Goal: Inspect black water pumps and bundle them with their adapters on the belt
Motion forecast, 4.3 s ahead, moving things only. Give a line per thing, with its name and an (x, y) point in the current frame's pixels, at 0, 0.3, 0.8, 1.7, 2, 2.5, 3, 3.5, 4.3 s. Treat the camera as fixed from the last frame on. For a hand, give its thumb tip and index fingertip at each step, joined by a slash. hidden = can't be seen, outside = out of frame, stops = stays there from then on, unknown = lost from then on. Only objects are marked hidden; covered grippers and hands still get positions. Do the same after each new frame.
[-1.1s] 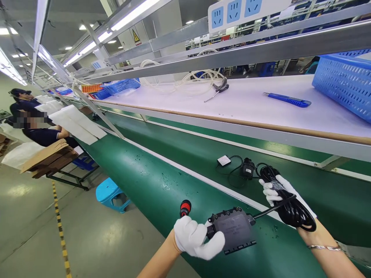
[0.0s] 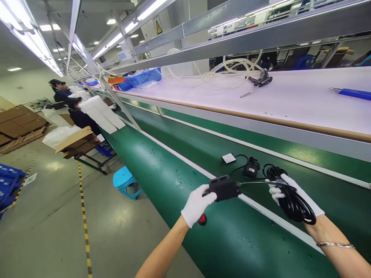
black power adapter with coiled cable and red plug: (224, 188) (205, 165) (215, 146) (240, 160) (240, 160) (240, 160) (240, 160) (240, 160) hidden
left hand: (216, 194)/(215, 192) (202, 169)/(199, 176) (215, 152)/(212, 150) outside outside unknown
right hand: (274, 177)/(271, 180) (249, 164)/(247, 166) unknown

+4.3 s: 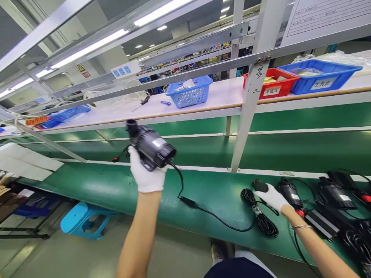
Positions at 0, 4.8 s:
black water pump: (152, 147) (230, 191)
left hand: (129, 146)/(145, 138) (216, 189)/(231, 188)

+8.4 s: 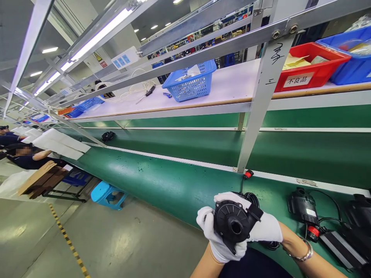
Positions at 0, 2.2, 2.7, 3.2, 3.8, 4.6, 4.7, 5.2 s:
black water pump: (233, 222) (220, 186) (219, 140) (217, 143) (187, 138) stops
black power adapter with coiled cable and red plug: hidden hidden (235, 200) (235, 200) (235, 200) (225, 187) (220, 188) (209, 171)
black control box with white label: hidden (222, 229) (225, 228) (191, 183) (166, 150) (181, 127) (201, 123) (223, 137)
left hand: (240, 236)/(210, 214) (251, 237)/(249, 245) (231, 245)/(233, 223) (192, 189)/(201, 194) (191, 177)/(190, 157) (199, 169)/(199, 171) (193, 166)/(194, 170) (213, 141)/(211, 142)
right hand: (239, 236)/(220, 202) (217, 190)/(216, 183) (213, 147)/(222, 143) (214, 148)/(217, 144) (192, 161)/(196, 165) (208, 129)/(211, 128) (220, 126)/(226, 125) (230, 139)/(235, 140)

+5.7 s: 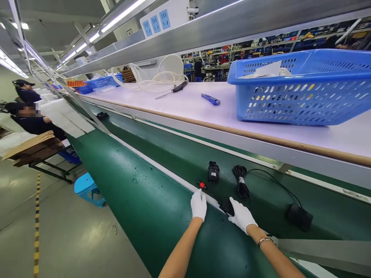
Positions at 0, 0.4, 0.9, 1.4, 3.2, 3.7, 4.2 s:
black power adapter with coiled cable and red plug: (228, 206) (228, 193) (226, 189) (220, 186) (211, 170) stops
left hand: (205, 195)/(203, 189) (219, 189)/(221, 190) (218, 187)/(222, 183) (213, 182)/(217, 180) (201, 179)/(198, 175) unknown
right hand: (232, 216)/(228, 199) (231, 197)/(225, 184) (232, 179)/(227, 182) (228, 175)/(222, 178) (257, 271)/(250, 260) outside outside

